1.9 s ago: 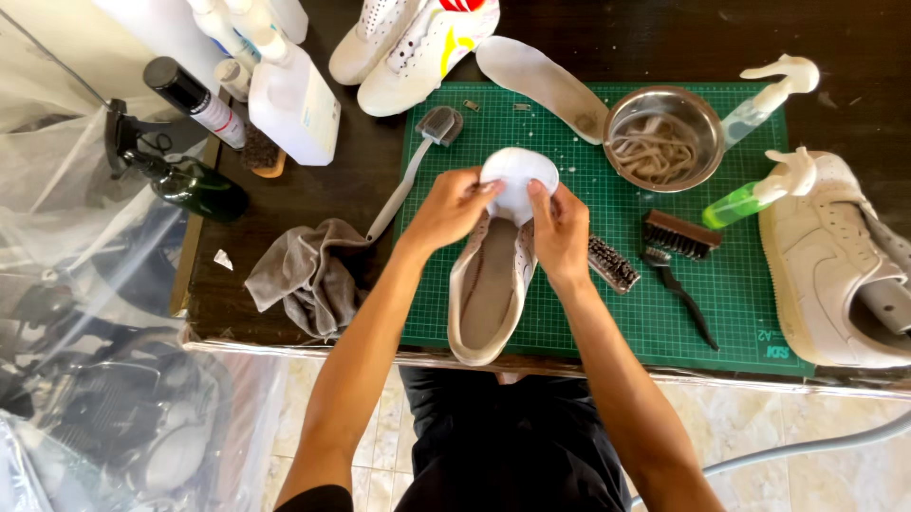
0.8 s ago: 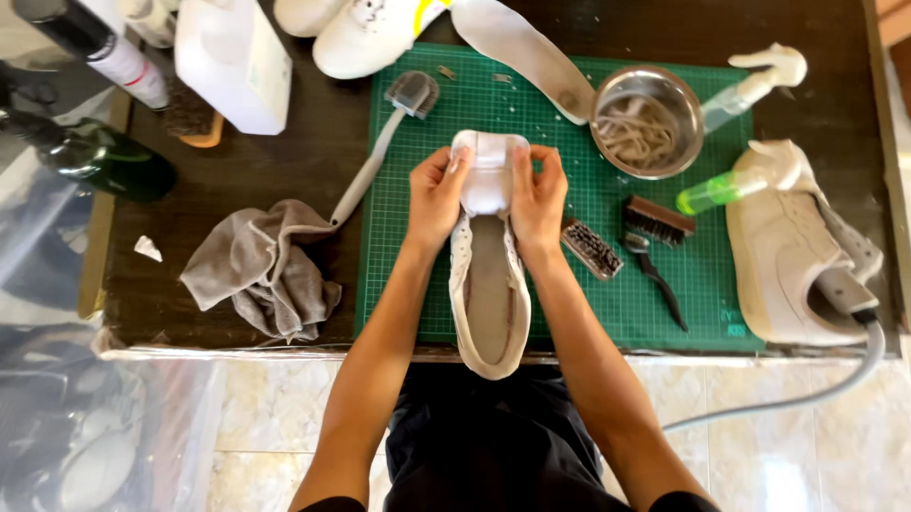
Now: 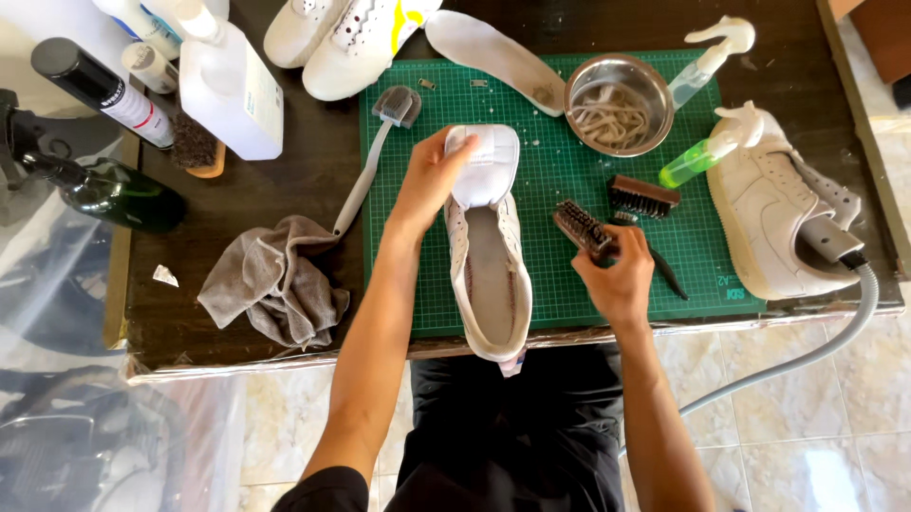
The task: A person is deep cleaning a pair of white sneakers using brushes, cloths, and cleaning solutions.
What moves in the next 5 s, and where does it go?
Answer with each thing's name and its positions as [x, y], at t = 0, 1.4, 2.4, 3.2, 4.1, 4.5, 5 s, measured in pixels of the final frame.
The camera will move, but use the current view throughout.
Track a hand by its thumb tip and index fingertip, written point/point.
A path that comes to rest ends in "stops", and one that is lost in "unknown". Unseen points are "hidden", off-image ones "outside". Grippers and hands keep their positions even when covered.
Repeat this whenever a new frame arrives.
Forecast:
white unlaced sneaker: [487, 245] [503, 220] [509, 240] [510, 237] stops
wooden bristle brush: [585, 232] [624, 80] [461, 173] [452, 160] [484, 105] [469, 154] [474, 158]
left hand: [485, 140]/[487, 148] [449, 137]/[486, 98] [430, 112]/[474, 94] [441, 108]/[472, 92] [457, 120]/[494, 106] [434, 115]/[472, 100] [446, 121]/[484, 108]
right hand: [586, 257]/[600, 233] [617, 85]/[628, 53] [463, 211]/[437, 179] [453, 195]/[446, 177] [475, 132]/[468, 100] [469, 193]/[459, 166] [463, 197]/[455, 173]

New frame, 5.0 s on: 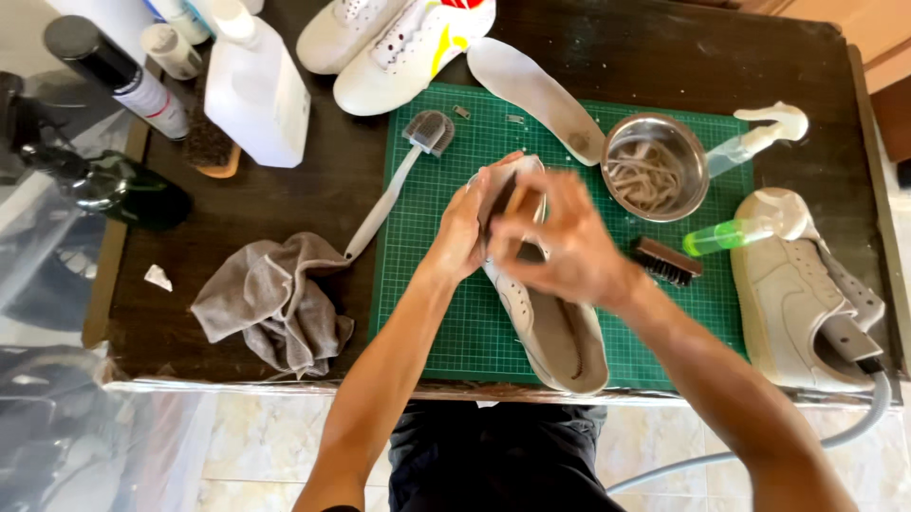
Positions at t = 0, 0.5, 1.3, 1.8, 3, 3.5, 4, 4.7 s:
white unlaced sneaker: [538, 296] [541, 296] [547, 275] stops
wooden bristle brush: [510, 213] [509, 206] [580, 225] [580, 225] [580, 225] [580, 225] [606, 220] [692, 119]
right hand: [494, 253]/[491, 231] [482, 234]/[488, 210] [606, 260]/[620, 256] [746, 187]/[734, 172] [756, 184]/[766, 179] [571, 256]/[602, 229] [600, 233]/[616, 216] [683, 131]/[695, 118]

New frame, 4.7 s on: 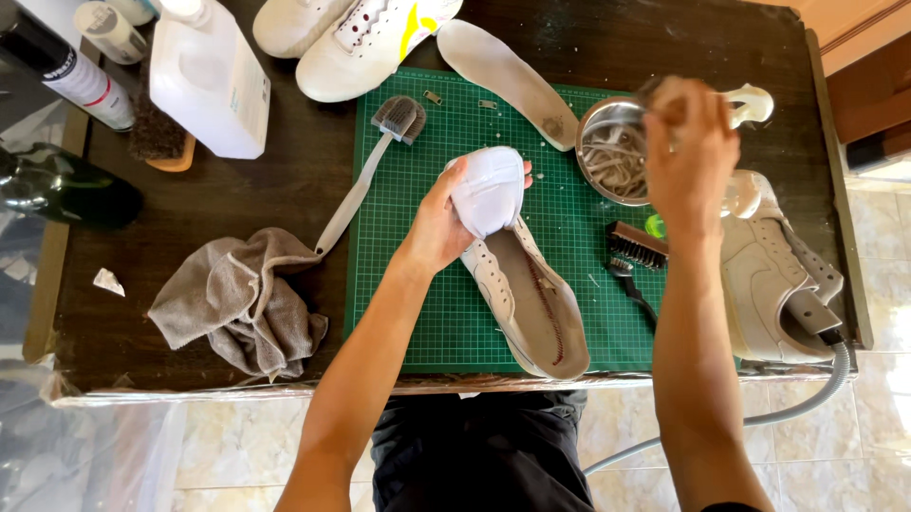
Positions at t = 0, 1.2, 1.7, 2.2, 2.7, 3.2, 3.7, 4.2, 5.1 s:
white unlaced sneaker: [518, 267] [512, 276] [515, 279] [522, 276] [526, 269] [528, 267] [526, 272] [526, 277] [530, 282]
wooden bristle brush: [660, 102] [507, 165] [494, 163] [514, 176] [539, 173] [530, 144] [511, 161] [506, 169] [495, 195]
left hand: [464, 158]/[513, 152] [459, 157]/[510, 144] [459, 147]/[515, 151] [458, 161]/[491, 154] [471, 161]/[504, 158] [474, 166]/[523, 144] [467, 159]/[515, 140] [465, 176]/[500, 162] [456, 159]/[501, 146]
right hand: [652, 115]/[663, 101] [496, 190]/[502, 171] [485, 190]/[489, 175] [495, 206]/[500, 192] [535, 191]/[531, 182] [512, 181]/[528, 143] [496, 195]/[510, 165] [492, 204]/[500, 181] [489, 238]/[484, 215]

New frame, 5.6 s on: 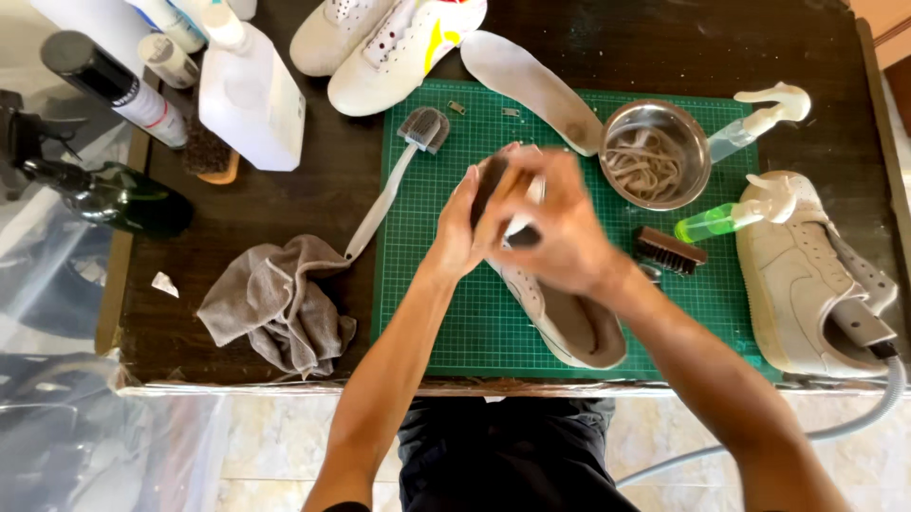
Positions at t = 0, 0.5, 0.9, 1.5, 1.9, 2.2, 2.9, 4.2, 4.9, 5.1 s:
white unlaced sneaker: [552, 292] [550, 296] [544, 263] [543, 282] [534, 272] [506, 280] stops
wooden bristle brush: [497, 199] [494, 197] [553, 171] [529, 228] [538, 224] [549, 228] [565, 195] [542, 189] [578, 174] [572, 175]
left hand: [477, 167]/[516, 146] [464, 168]/[507, 145] [482, 168]/[513, 142] [508, 160]/[503, 171] [511, 161]/[516, 172] [528, 173]/[517, 180] [524, 168]/[538, 181] [496, 156]/[540, 162] [501, 150]/[531, 158] [500, 151]/[537, 163]
right hand: [484, 235]/[493, 216] [473, 224]/[485, 207] [539, 201]/[559, 180] [534, 255]/[531, 241] [533, 243]/[539, 231] [538, 263]/[545, 240] [544, 220]/[546, 217] [523, 215]/[534, 208] [562, 203]/[582, 173] [559, 191]/[571, 175]

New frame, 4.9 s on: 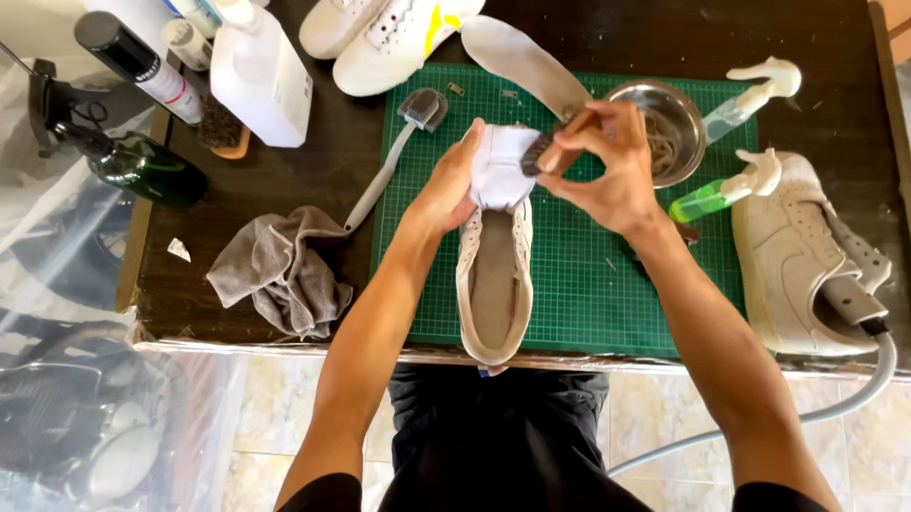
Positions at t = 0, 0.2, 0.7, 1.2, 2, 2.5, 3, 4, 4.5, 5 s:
wooden bristle brush: [559, 144] [553, 145] [502, 131] [518, 180] [497, 191] [528, 173] [528, 166] [489, 170] [488, 145] [531, 141]
left hand: [485, 121]/[518, 131] [485, 121]/[523, 135] [487, 122]/[523, 126] [484, 140]/[516, 158] [488, 165]/[484, 180] [482, 159]/[487, 171] [511, 158]/[522, 139] [467, 124]/[507, 164] [466, 125]/[529, 135] [493, 140]/[518, 154]
right hand: [545, 173]/[563, 143] [542, 160]/[552, 144] [489, 163]/[498, 145] [508, 210]/[511, 188] [491, 218]/[495, 196] [516, 199]/[521, 170] [525, 188]/[523, 179] [482, 208]/[484, 181] [487, 186]/[493, 169] [523, 172]/[533, 150]

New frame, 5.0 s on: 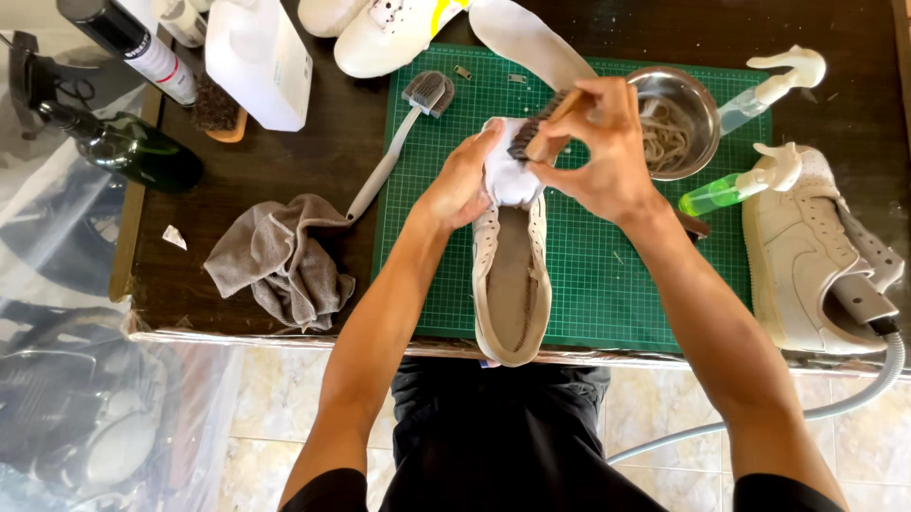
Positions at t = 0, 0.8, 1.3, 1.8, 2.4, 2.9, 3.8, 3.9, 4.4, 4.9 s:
white unlaced sneaker: [511, 245] [506, 247] [511, 240] [515, 242] [513, 249] [514, 246] [529, 240] [533, 244] [522, 242] [524, 251]
wooden bristle brush: [547, 125] [514, 188] [542, 187] [555, 130] [495, 165] [524, 179] [570, 198] [570, 169] [534, 128] [526, 172]
left hand: [505, 123]/[530, 138] [494, 144]/[506, 154] [504, 135]/[523, 155] [502, 135]/[534, 145] [482, 113]/[534, 114] [501, 135]/[517, 164] [504, 141]/[535, 120] [501, 147]/[549, 130] [492, 140]/[517, 106] [505, 150]/[528, 123]
right hand: [536, 157]/[548, 134] [500, 228]/[497, 207] [531, 230]/[532, 195] [519, 154]/[534, 153] [488, 209]/[491, 179] [507, 220]/[520, 195] [541, 236]/[572, 203] [533, 201]/[554, 183] [504, 168]/[522, 142] [505, 212]/[521, 181]

